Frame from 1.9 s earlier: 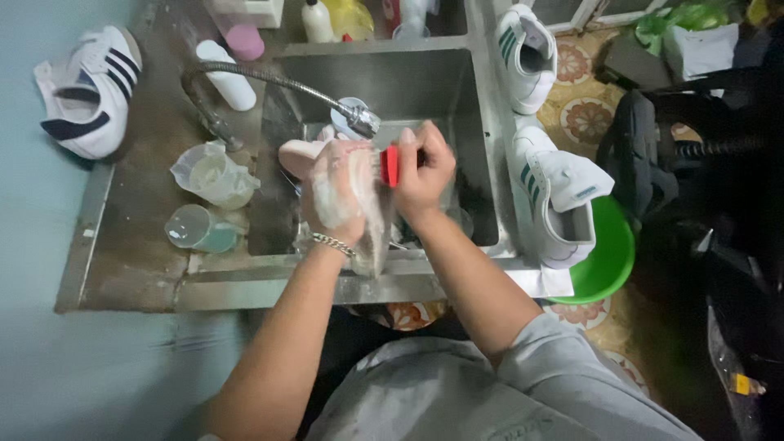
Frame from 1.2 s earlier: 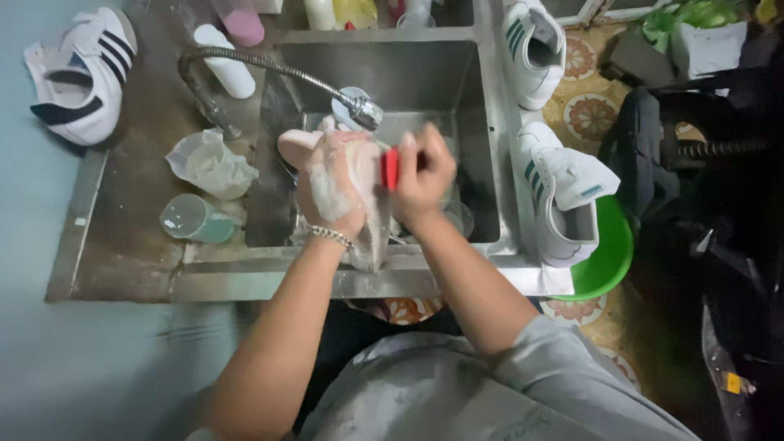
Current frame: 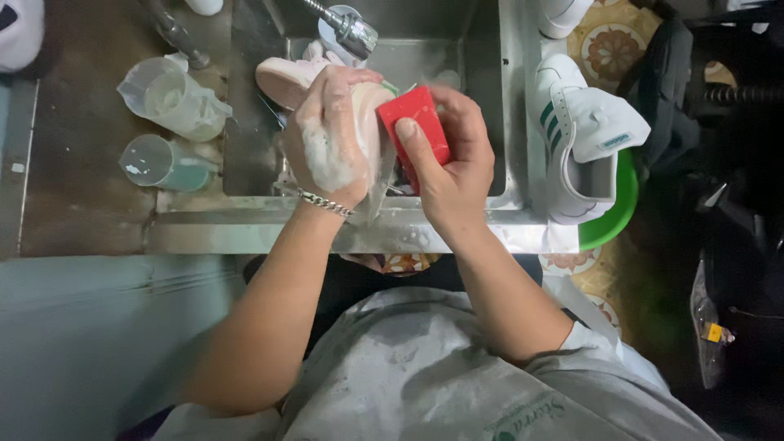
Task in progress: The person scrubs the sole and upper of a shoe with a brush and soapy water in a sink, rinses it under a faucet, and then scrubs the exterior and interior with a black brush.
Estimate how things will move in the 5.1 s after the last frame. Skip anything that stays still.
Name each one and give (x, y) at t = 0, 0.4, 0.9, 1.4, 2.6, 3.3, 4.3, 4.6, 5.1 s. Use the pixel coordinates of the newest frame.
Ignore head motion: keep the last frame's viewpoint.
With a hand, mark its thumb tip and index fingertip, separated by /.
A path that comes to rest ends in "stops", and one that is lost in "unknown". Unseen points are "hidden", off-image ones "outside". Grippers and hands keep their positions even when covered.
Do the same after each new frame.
pink and white sneaker: (371, 141) (376, 139) (373, 138) (374, 142) (375, 147) (347, 139) (341, 130) (346, 139) (350, 138)
red scrub brush: (413, 131) (420, 130) (419, 129) (454, 110) (427, 109) (403, 151) (365, 218) (399, 140) (390, 141)
left hand: (333, 78)/(377, 88) (340, 84)/(382, 81) (343, 87)/(379, 84) (340, 84)/(378, 81) (366, 85)/(388, 81) (299, 76)/(342, 82) (290, 86)/(331, 85) (302, 80)/(349, 88) (309, 80)/(352, 86)
right hand: (404, 125)/(425, 94) (408, 125)/(424, 89) (402, 128)/(422, 91) (463, 88)/(449, 78) (429, 93)/(428, 65) (402, 144)/(413, 108) (354, 228)/(356, 202) (386, 149)/(414, 94) (371, 151)/(390, 100)

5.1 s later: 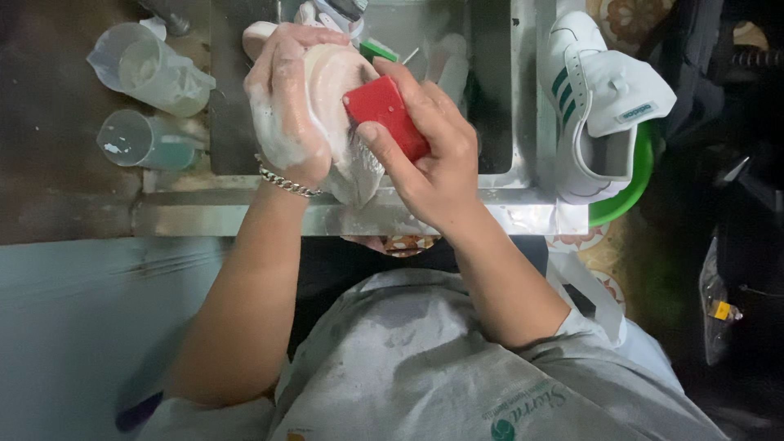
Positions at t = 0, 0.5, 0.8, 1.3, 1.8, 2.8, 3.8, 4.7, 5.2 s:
pink and white sneaker: (338, 113) (340, 115) (345, 116) (341, 117) (288, 142) (289, 222) (324, 232) (332, 230) (329, 229)
red scrub brush: (383, 116) (391, 119) (393, 115) (468, 91) (436, 103) (329, 200) (369, 153) (379, 174) (386, 167)
left hand: (287, 46)/(340, 52) (289, 46)/(346, 53) (301, 51)/(351, 48) (286, 49)/(334, 39) (266, 105)/(235, 84) (293, 276)/(272, 233) (314, 286)/(305, 248) (322, 283)/(314, 241) (318, 283)/(307, 233)
right hand: (362, 128)/(383, 68) (369, 130)/(383, 78) (372, 122)/(384, 68) (487, 80)/(476, 36) (433, 98)/(431, 82) (323, 226)/(314, 194) (357, 172)/(370, 167) (379, 192)/(377, 186) (377, 179)/(372, 172)

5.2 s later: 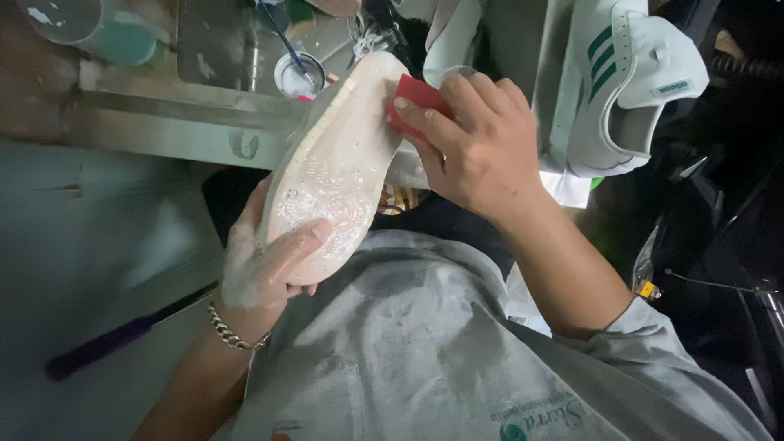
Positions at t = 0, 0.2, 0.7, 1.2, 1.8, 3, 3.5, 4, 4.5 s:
pink and white sneaker: (334, 169) (344, 170) (346, 166) (348, 166) (365, 125) (361, 73) (386, 7) outside (385, 7)
red scrub brush: (420, 103) (421, 110) (445, 106) (419, 117) (337, 192) (471, 17) outside outside outside
left hand: (320, 230)/(303, 171) (334, 230)/(303, 171) (335, 232)/(303, 169) (342, 233)/(310, 171) (337, 233)/(312, 166) (331, 108)/(327, 115) (364, 27)/(364, 5) outside outside
right hand: (405, 116)/(403, 106) (425, 119)/(401, 117) (429, 114)/(433, 100) (405, 131)/(406, 132) (350, 218)/(351, 193) outside outside outside outside

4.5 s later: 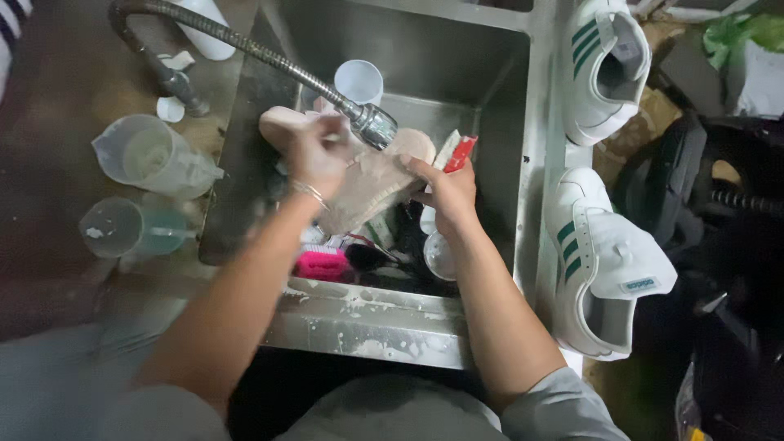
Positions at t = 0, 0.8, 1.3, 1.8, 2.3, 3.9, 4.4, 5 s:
pink and white sneaker: (380, 184) (359, 185) (404, 149) (436, 135) (372, 228) hidden (381, 295) (369, 293)
red scrub brush: (456, 153) (434, 154) (501, 143) (540, 148) (486, 244) (435, 311) (470, 270) (418, 278)
left hand: (351, 137)/(347, 121) (342, 125)/(344, 126) (244, 96)/(226, 84) (298, 153)/(274, 121) (336, 228)/(274, 231) unknown
right hand: (398, 156)/(436, 149) (383, 171)/(418, 155) (452, 131)/(474, 128) (505, 115)/(518, 129) (448, 225)/(445, 224) (411, 318)/(437, 274) (453, 280)/(477, 250) (385, 290)/(424, 232)

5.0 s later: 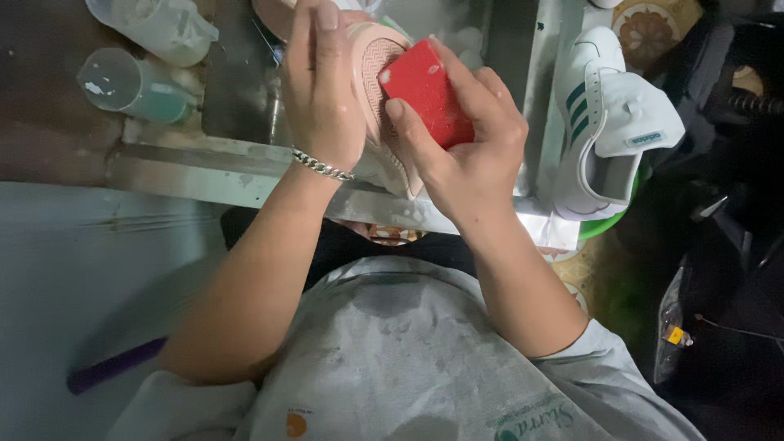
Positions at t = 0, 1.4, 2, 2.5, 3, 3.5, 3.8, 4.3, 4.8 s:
pink and white sneaker: (377, 104) (303, 172) (305, 188) (351, 180) (355, 182) (360, 174) (356, 179) (356, 176) (351, 171)
red scrub brush: (425, 94) (478, 116) (470, 125) (462, 134) (387, 181) (418, 139) (405, 141) (400, 140) (351, 229)
left hand: (323, 16)/(360, 28) (238, 176)/(229, 138) (258, 211)/(242, 168) (342, 252)/(315, 207) (367, 233)/(335, 192) (362, 231)/(334, 191) (355, 236)/(332, 197) (359, 238)/(335, 202) (354, 243)/(336, 197)
right hand: (392, 105)/(432, 43) (461, 124)/(491, 96) (437, 146)/(457, 147) (504, 109)/(471, 115) (387, 155)/(404, 166) (411, 117)/(427, 136) (398, 121)/(413, 138) (407, 121)/(419, 141) (372, 175)/(378, 193)

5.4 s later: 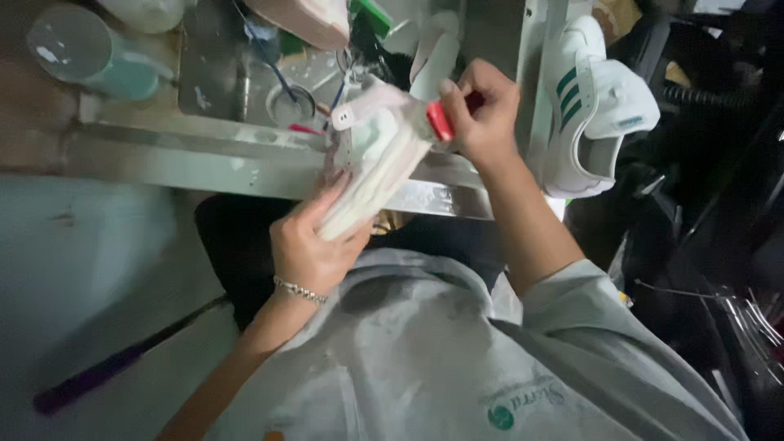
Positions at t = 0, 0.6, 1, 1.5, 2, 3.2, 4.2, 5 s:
pink and white sneaker: (374, 157) (366, 160) (372, 163) (369, 164) (365, 160) (425, 157) (464, 129) (444, 96)
red scrub brush: (439, 120) (393, 179) (418, 128) (400, 132) (392, 173) (439, 242) (514, 99) (460, 199)
left hand: (368, 220)/(350, 176) (363, 225)/(348, 184) (364, 223)/(348, 183) (367, 222)/(350, 184) (369, 227)/(348, 186) (445, 211)/(406, 134) (473, 141)/(438, 113) (472, 158)/(462, 130)
right hand: (438, 94)/(450, 118) (407, 143)/(426, 169) (428, 101)/(446, 124) (410, 101)/(419, 121) (386, 138)/(407, 159) (459, 193)/(462, 209) (543, 58)/(534, 106) (497, 118)/(503, 163)

